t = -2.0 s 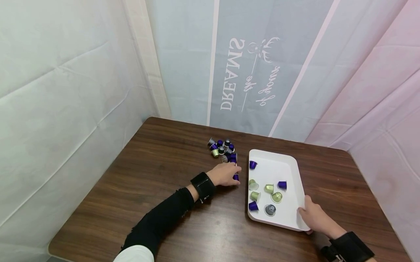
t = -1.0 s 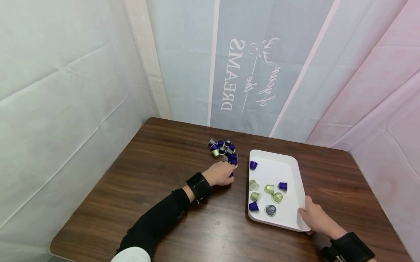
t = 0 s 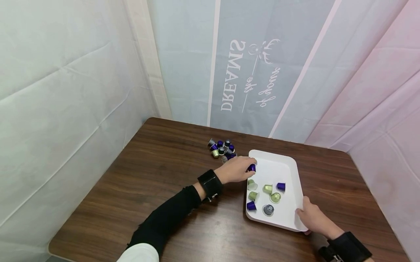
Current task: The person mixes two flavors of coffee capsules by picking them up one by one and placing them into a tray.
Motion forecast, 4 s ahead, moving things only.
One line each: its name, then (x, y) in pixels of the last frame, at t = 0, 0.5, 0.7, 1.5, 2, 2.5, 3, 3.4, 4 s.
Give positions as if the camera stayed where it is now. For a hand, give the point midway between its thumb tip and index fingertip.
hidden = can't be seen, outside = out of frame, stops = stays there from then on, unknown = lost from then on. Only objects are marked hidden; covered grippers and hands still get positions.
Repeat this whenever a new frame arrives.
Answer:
purple coffee capsule: (251, 168) (261, 178) (259, 182) stops
purple coffee capsule with silver lid: (224, 159) (224, 159) (224, 159) (225, 165) (227, 168) (227, 170) (239, 171) (255, 183) (271, 193)
left hand: (259, 172) (269, 181) (266, 176) (233, 163) (231, 167) (231, 171) (245, 173) (261, 184) (277, 195)

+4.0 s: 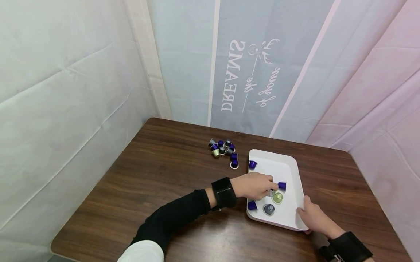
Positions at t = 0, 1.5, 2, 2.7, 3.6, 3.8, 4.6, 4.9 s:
purple coffee capsule with silver lid: (271, 192) (285, 220) stops
purple coffee capsule: (234, 164) hidden (236, 166) (233, 169) (243, 165) (248, 165) (264, 173) (270, 173)
left hand: (277, 195) (250, 168) (241, 167) (237, 170) (249, 167) (254, 168) (269, 177) (274, 177)

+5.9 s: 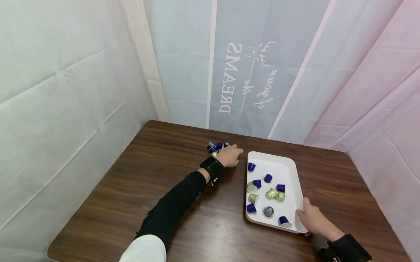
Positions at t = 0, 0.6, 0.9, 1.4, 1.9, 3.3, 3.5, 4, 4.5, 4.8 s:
purple coffee capsule: (234, 161) (236, 165) (235, 166) (233, 166) (234, 161) (263, 165) (262, 165) (257, 172) stops
left hand: (244, 157) (240, 164) (238, 167) (239, 168) (240, 163) (270, 167) (268, 168) (260, 164) (226, 153) (222, 156)

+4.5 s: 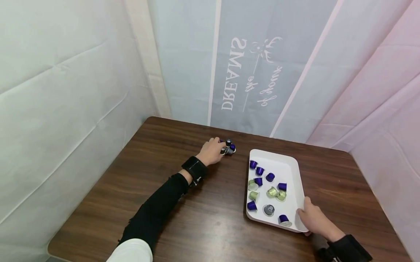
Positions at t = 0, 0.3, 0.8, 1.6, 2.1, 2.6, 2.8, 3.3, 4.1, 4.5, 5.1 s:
light green coffee capsule: hidden hidden hidden (222, 159) (233, 160) (248, 165) (255, 169) (271, 180) (282, 195) (278, 206) (278, 206)
left hand: (228, 151) (224, 154) (222, 158) (226, 161) (239, 161) (254, 167) (260, 171) (275, 182) (292, 199) (280, 177) (225, 149)

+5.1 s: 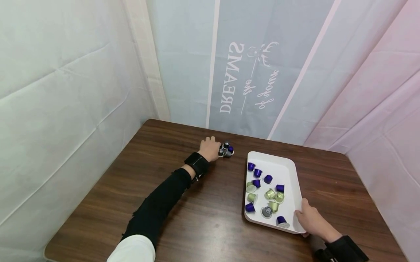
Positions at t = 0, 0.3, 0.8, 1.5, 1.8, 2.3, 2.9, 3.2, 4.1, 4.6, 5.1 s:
purple coffee capsule: hidden hidden hidden hidden hidden (250, 160) (266, 174) (273, 181) (260, 199) stops
left hand: (223, 151) (220, 152) (218, 153) (217, 156) (230, 153) (257, 164) (273, 179) (280, 185) (250, 158) (227, 153) (226, 156)

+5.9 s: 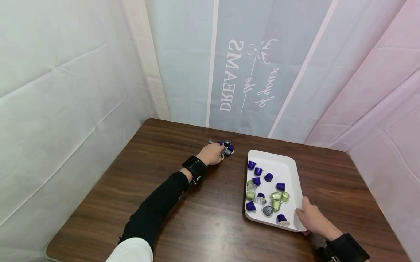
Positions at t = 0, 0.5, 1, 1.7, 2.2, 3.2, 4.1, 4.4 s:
dark gray coffee capsule: (222, 156) (223, 157) (235, 158) (265, 176) (270, 188) (265, 193) stops
left hand: (224, 157) (226, 158) (239, 159) (269, 178) (281, 185) (223, 141) (215, 146) (213, 147)

